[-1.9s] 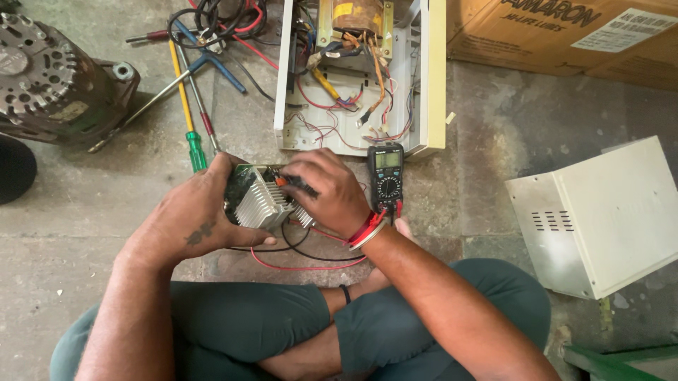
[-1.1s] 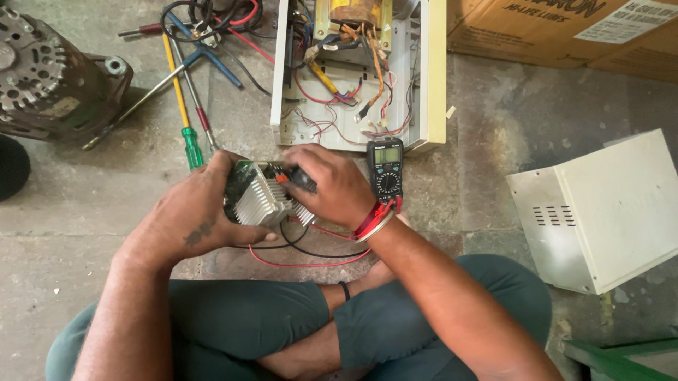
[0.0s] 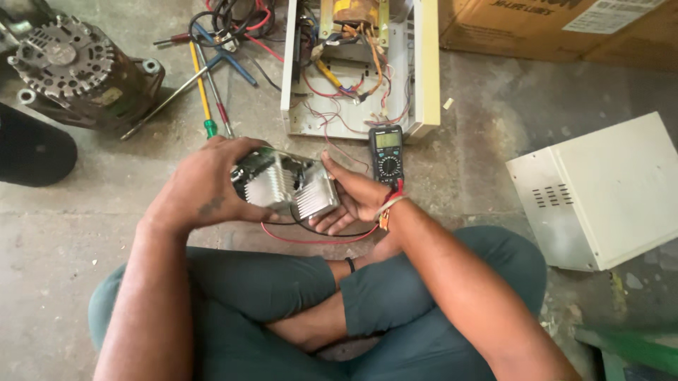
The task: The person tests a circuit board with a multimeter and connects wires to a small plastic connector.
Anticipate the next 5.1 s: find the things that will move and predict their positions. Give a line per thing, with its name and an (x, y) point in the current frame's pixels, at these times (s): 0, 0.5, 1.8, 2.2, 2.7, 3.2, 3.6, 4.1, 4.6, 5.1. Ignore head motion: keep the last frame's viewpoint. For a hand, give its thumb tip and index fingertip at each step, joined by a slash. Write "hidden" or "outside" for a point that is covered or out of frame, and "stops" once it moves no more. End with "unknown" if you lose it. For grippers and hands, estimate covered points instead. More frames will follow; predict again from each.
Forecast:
green circuit board with heatsinks: (284, 184) (351, 223) (325, 290) (330, 289) (331, 281) (322, 252) stops
red multimeter probe: hidden hidden (328, 190) (331, 192) (336, 190) (440, 134) (395, 141) (365, 253) (361, 250) (377, 228)
black multimeter probe: hidden hidden (235, 246) (235, 246) (235, 246) (297, 196) (293, 208) (270, 276) (279, 295) (248, 283)
left hand: (271, 217)/(262, 146) (291, 240)/(274, 137) (318, 266)/(319, 231) (314, 273)/(316, 244) (311, 265)/(321, 241) (286, 195)/(294, 179) (285, 192)/(300, 174) (295, 252)/(314, 238) (297, 282)/(305, 264) (282, 265)/(288, 249)
right hand: (326, 153)/(304, 203) (419, 249)/(377, 245) (369, 222)/(371, 211) (333, 201)/(337, 191) (338, 202)/(334, 178) (446, 155)/(455, 123) (407, 157)/(399, 144) (365, 273)/(356, 264) (352, 272)/(349, 270) (369, 236)/(364, 227)

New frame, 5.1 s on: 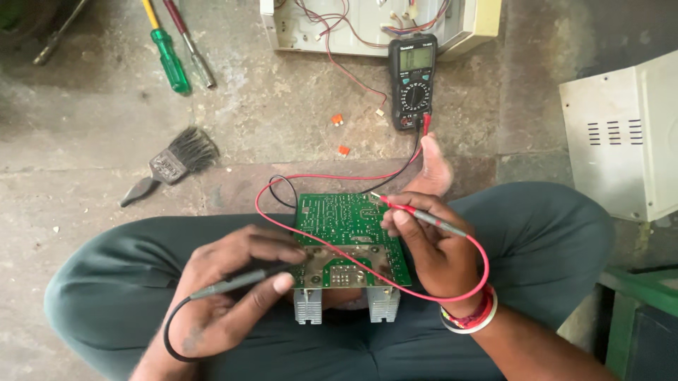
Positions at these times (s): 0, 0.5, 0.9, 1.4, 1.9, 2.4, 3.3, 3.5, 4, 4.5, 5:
red multimeter probe: (418, 215) (415, 230) (380, 240) (376, 244) (376, 247) (377, 247) (374, 248) (374, 248) (373, 247) (373, 248) (379, 244)
black multimeter probe: (238, 282) (282, 279) (285, 282) stops
left hand: (288, 278)/(295, 255) (310, 281)/(322, 255) (309, 291)/(322, 268) (307, 293)/(320, 269) (305, 293)/(321, 275) (305, 292)/(319, 275) (307, 295)/(318, 277) (306, 296)/(319, 276) (305, 296)/(319, 277) (304, 297)/(320, 279) (300, 298)/(318, 277)
right hand: (400, 214)/(391, 199) (402, 244)/(389, 235) (367, 255)/(360, 245) (359, 265)/(358, 256) (356, 268)/(354, 264) (359, 270)/(358, 262) (358, 267)/(357, 261) (358, 267)/(358, 260) (359, 267)/(359, 257) (357, 269)/(358, 258) (364, 264)/(362, 256)

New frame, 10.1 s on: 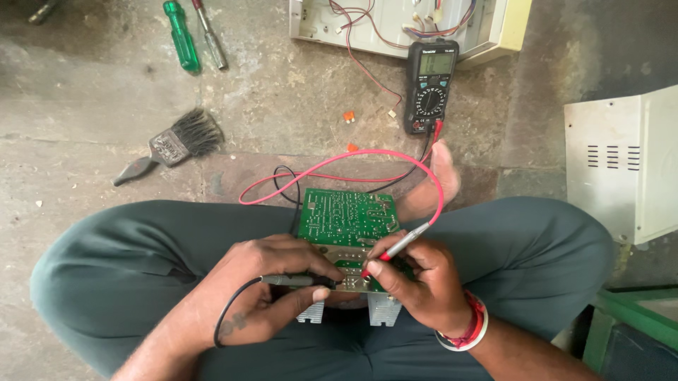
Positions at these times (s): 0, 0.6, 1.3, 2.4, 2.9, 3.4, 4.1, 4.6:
green circuit board with heatsinks: (347, 241) (347, 241) (347, 241) (347, 241) (347, 241) (347, 241) (350, 252) (347, 256)
red multimeter probe: (394, 250) (394, 249) (394, 251) (394, 247) (389, 252) (388, 252) (401, 177) (271, 135)
black multimeter probe: (296, 280) (297, 277) (298, 278) (295, 276) (292, 274) (291, 274) (301, 283) (301, 294)
left hand: (319, 295)/(335, 278) (319, 291)/(333, 272) (320, 293)/(334, 274) (317, 289)/(331, 273) (314, 290)/(329, 272) (315, 290)/(327, 276) (311, 270)/(322, 255) (315, 312)/(321, 277)
right hand: (374, 267)/(374, 258) (374, 264)/(374, 258) (372, 265)/(373, 259) (371, 263)/(371, 255) (365, 267)/(366, 257) (365, 269)/(366, 260) (381, 201)/(381, 189) (352, 152)/(347, 135)

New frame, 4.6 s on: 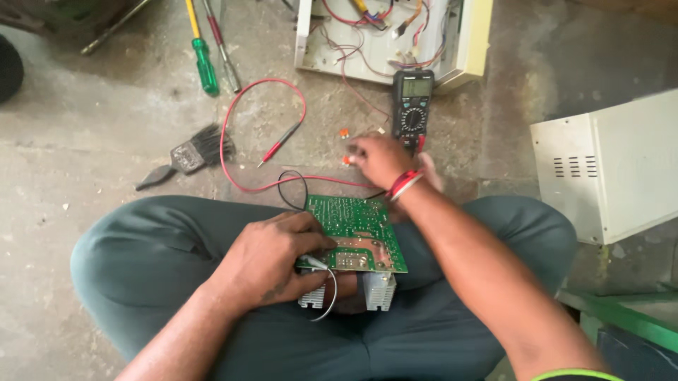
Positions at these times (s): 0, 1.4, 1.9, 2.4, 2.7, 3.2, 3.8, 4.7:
green circuit board with heatsinks: (350, 237) (328, 180) (335, 189) stops
black multimeter probe: (311, 260) (260, 200) (272, 208) (271, 206) (273, 208) (275, 211) (278, 214) (278, 219)
small orange plastic connector: (347, 160) (351, 199) (333, 197) (334, 196) (331, 196) (328, 200) (326, 201) hidden
left hand: (323, 275)/(328, 247) (304, 199)/(302, 196) (314, 210)/(305, 196) (312, 210)/(302, 197) (313, 211)/(302, 201) (311, 215)/(302, 205) (312, 218)/(307, 204) (305, 224)/(303, 206)
right hand: (352, 158)/(347, 144) (355, 204)/(352, 192) (339, 202)/(334, 190) (338, 201)/(334, 187) (336, 202)/(333, 189) (335, 204)/(330, 191) (332, 209)/(327, 196) (323, 214)/(319, 202)

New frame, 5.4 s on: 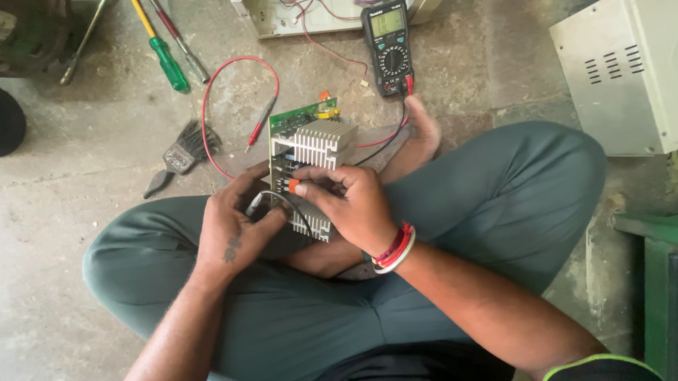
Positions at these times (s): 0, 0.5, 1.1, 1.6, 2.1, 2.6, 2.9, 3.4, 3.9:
black multimeter probe: (254, 205) (255, 207) (259, 211) (257, 208) (259, 208) (262, 206) (267, 206) stops
small orange plastic connector: (293, 185) (291, 188) (289, 191) (290, 190) (289, 190) (291, 189) (294, 188) (292, 199) (289, 198)
right hand: (298, 190)/(293, 176) (297, 192)/(294, 186) (294, 197)/(292, 190) (295, 196)/(293, 187) (295, 194)/(292, 186) (295, 192)/(291, 186) (303, 194)/(295, 188) (301, 202)/(294, 193) (299, 199)/(290, 192)

